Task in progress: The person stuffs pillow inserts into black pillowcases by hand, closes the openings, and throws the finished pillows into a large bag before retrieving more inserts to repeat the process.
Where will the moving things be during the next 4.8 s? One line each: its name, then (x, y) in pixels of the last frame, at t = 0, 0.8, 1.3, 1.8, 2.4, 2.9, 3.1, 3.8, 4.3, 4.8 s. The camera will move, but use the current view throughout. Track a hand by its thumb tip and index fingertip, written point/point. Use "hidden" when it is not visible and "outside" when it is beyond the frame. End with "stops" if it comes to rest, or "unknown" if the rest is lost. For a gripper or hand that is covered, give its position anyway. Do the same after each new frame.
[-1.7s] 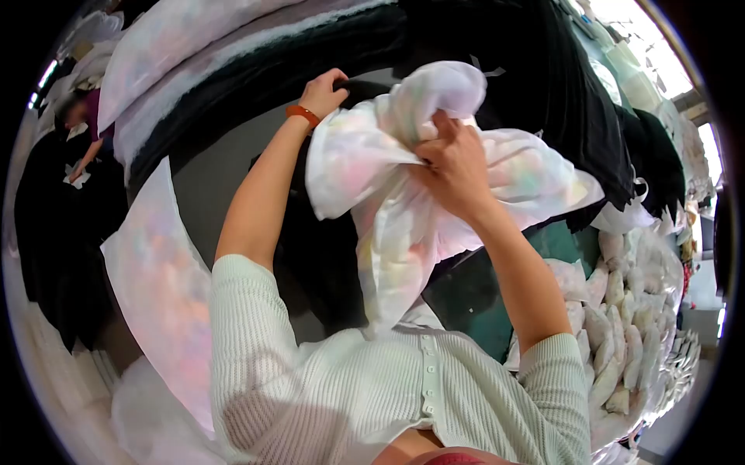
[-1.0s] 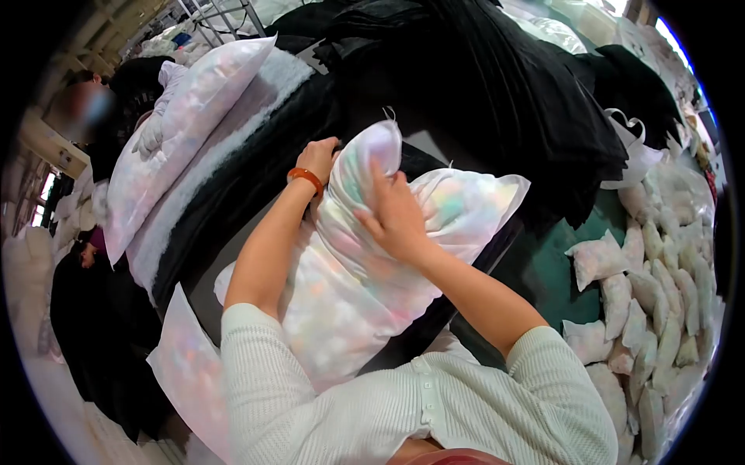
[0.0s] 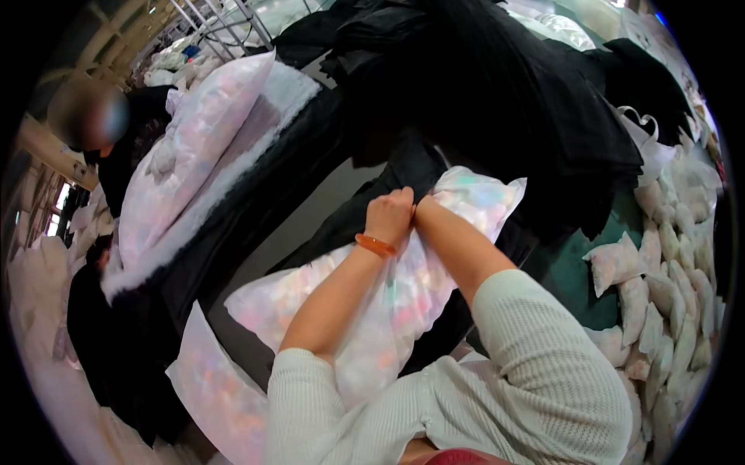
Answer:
white pillow insert with multicolored filling: (384, 285) (381, 290) (346, 331) (347, 331) (342, 337) (338, 333) (330, 331) (355, 329) (374, 302) (390, 276)
black zippered pillowcase: (367, 215) (354, 209) (330, 232) (301, 265) (310, 257) (297, 265) (292, 268) (281, 308) (309, 276) (467, 285)
left hand: (413, 203)/(403, 201) (319, 259)/(315, 250) (307, 264)/(298, 254) (286, 336)/(289, 321) (296, 298)/(292, 289) (283, 306)/(276, 301) (284, 308)/(281, 310) (298, 329)/(285, 333) (296, 336)/(284, 335) (294, 338)/(283, 329)
right hand: (387, 177)/(392, 162) (383, 171)/(384, 161) (331, 315)/(310, 296) (275, 334)/(269, 295) (303, 317)/(290, 297) (302, 324)/(289, 287) (312, 342)/(290, 319) (314, 329)/(311, 324) (307, 338)/(305, 333) (497, 179)/(498, 165)

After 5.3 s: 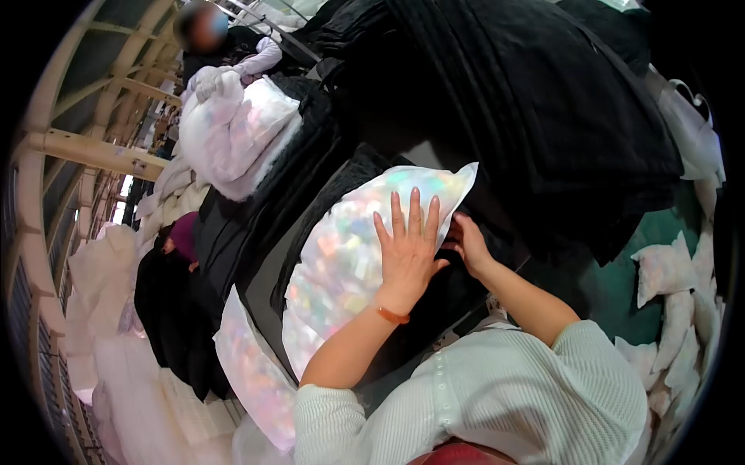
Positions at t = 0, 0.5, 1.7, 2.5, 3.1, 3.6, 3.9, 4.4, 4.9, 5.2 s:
white pillow insert with multicolored filling: (355, 262) (349, 261) (281, 263) (310, 279) (341, 298) (331, 306) (318, 303) (292, 296) (282, 299) (288, 297)
black zippered pillowcase: (436, 291) (418, 273) (394, 294) (400, 282) (356, 226) (403, 319) (391, 328) (355, 340) (355, 335) (371, 320)
left hand: (432, 250)/(430, 199) (353, 222)/(354, 181) (359, 220)/(347, 164) (394, 248)/(394, 235) (433, 272)/(434, 264) (333, 294)/(332, 280) (355, 359)/(344, 345) (328, 294)/(321, 297) (341, 313)/(330, 306) (355, 306)/(344, 295)
right hand: (457, 216)/(444, 215) (402, 250)/(395, 242) (374, 244)/(364, 234) (396, 265)/(397, 259) (403, 281)/(400, 278) (409, 265)/(407, 258) (405, 281)/(400, 268) (362, 285)/(358, 265) (319, 278)/(311, 270) (332, 284)/(325, 275)

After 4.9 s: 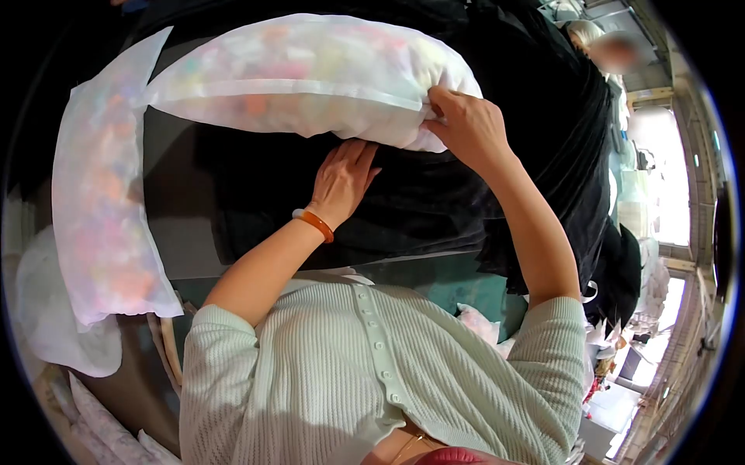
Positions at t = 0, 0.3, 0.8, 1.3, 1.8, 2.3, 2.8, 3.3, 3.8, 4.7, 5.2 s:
white pillow insert with multicolored filling: (320, 84) (328, 89) (306, 128) (262, 129) (300, 66) (344, 112) (293, 113) (343, 125) (343, 132) (429, 141) (441, 144)
black zippered pillowcase: (372, 203) (385, 199) (376, 221) (343, 212) (328, 181) (303, 225) (306, 225) (256, 142) (313, 134) (465, 208) (472, 190)
left hand: (375, 166)/(375, 149) (376, 170)/(378, 149) (355, 222)/(338, 208) (325, 190)/(318, 183) (282, 132)/(284, 118) (261, 165)/(225, 167) (252, 199)/(219, 200) (281, 217)/(247, 208) (255, 204)/(220, 194) (417, 197)/(442, 186) (429, 184)/(443, 179)
right hand: (428, 120)/(440, 108) (423, 136)/(431, 123) (401, 181)/(404, 172) (353, 193)/(344, 161) (344, 88)/(305, 47) (356, 158)/(341, 148) (264, 188)/(231, 163) (257, 217)/(251, 204) (239, 215)/(230, 205) (459, 216)/(473, 209) (480, 194)/(488, 185)

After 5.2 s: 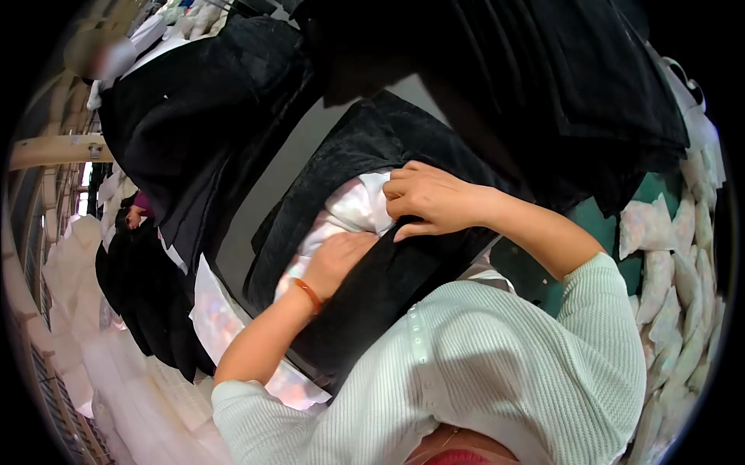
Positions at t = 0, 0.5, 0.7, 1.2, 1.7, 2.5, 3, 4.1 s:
white pillow insert with multicolored filling: (343, 221) (331, 239) (326, 246) (314, 263) (267, 336) (295, 292) (267, 290) (310, 273)
black zippered pillowcase: (378, 250) (372, 209) (368, 218) (346, 258) (295, 339) (292, 322) (288, 312) (308, 312)
left hand: (365, 258)/(375, 240) (394, 247)/(405, 233) (388, 242)/(400, 229) (282, 273)/(276, 251) (302, 359)/(283, 352) (284, 327)/(279, 332) (277, 312)/(269, 315) (274, 342)/(269, 339)
right hand: (401, 234)/(398, 219) (357, 205)/(359, 195) (350, 193)/(353, 186) (359, 197)/(360, 191) (273, 352)/(262, 358) (325, 324)/(317, 334) (294, 315)/(280, 313) (283, 292)/(279, 291)

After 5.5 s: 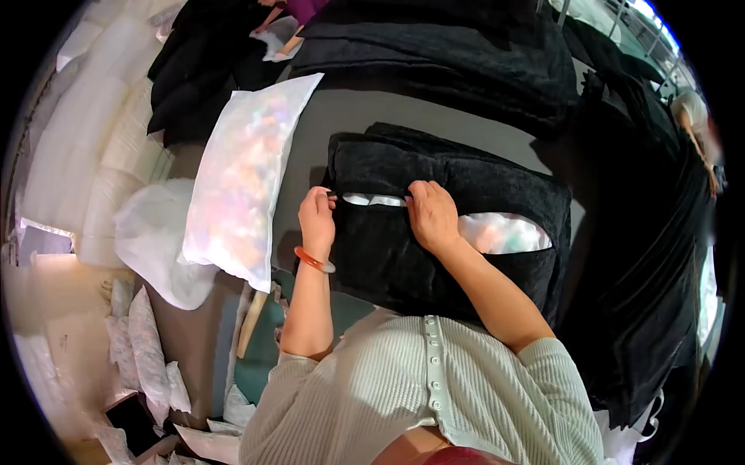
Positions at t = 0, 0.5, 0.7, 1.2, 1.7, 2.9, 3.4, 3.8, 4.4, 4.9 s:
white pillow insert with multicolored filling: (487, 232) (486, 231) (455, 226) (438, 209) (459, 206) (503, 210) (500, 230) (506, 221) (519, 218) (504, 221)
black zippered pillowcase: (440, 230) (440, 232) (431, 229) (402, 232) (424, 235) (469, 237) (465, 234) (459, 227) (450, 226) (451, 225)
left hand: (323, 190)/(332, 193) (321, 190)/(334, 189) (315, 195)/(324, 196) (340, 209)/(335, 209) (333, 204)/(337, 184) (445, 182)/(446, 172) (435, 187)/(433, 189) (437, 186)/(434, 189) (439, 205)/(436, 197) (441, 194)/(436, 198)
right hand: (410, 197)/(413, 191) (406, 202)/(405, 193) (369, 226)/(359, 221) (344, 193)/(353, 208) (344, 193)/(348, 211) (433, 242)/(455, 211) (422, 236)/(439, 225) (449, 217)/(455, 212) (453, 208)/(454, 205) (413, 211)/(431, 204)

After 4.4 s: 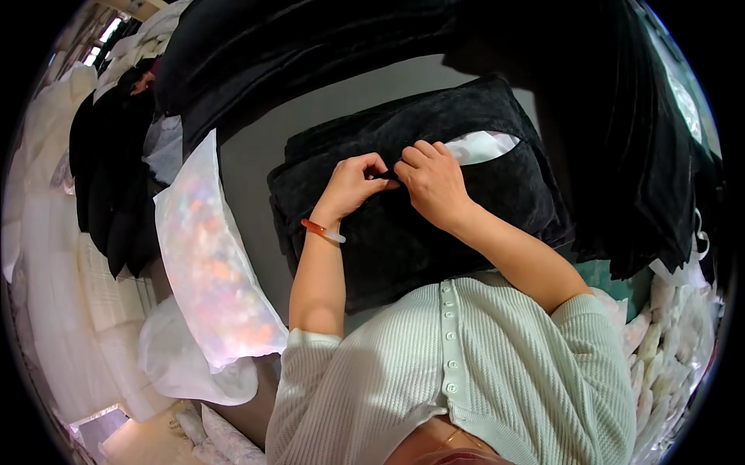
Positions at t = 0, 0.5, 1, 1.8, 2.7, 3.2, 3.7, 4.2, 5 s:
white pillow insert with multicolored filling: (475, 148) (462, 159) (487, 155) (493, 151) (512, 163) hidden hidden hidden hidden
black zippered pillowcase: (413, 198) (414, 197) (426, 192) (445, 191) (447, 198) (489, 196) (521, 199) (525, 198) (522, 188)
left hand: (390, 184)/(383, 178) (385, 173)/(383, 178) (385, 173)/(377, 179) (440, 137)/(433, 137) (462, 164)/(458, 162) (486, 171)/(483, 164) (559, 152)/(556, 150) (539, 151)/(543, 146) (534, 145)/(538, 145)
right hand: (405, 180)/(404, 177) (369, 208)/(381, 190) (428, 178)/(438, 174) (442, 170)/(450, 167) (465, 175)/(475, 175) (551, 165)/(557, 168) (543, 165)/(545, 164) (537, 155)/(545, 149) (537, 145)/(542, 143)

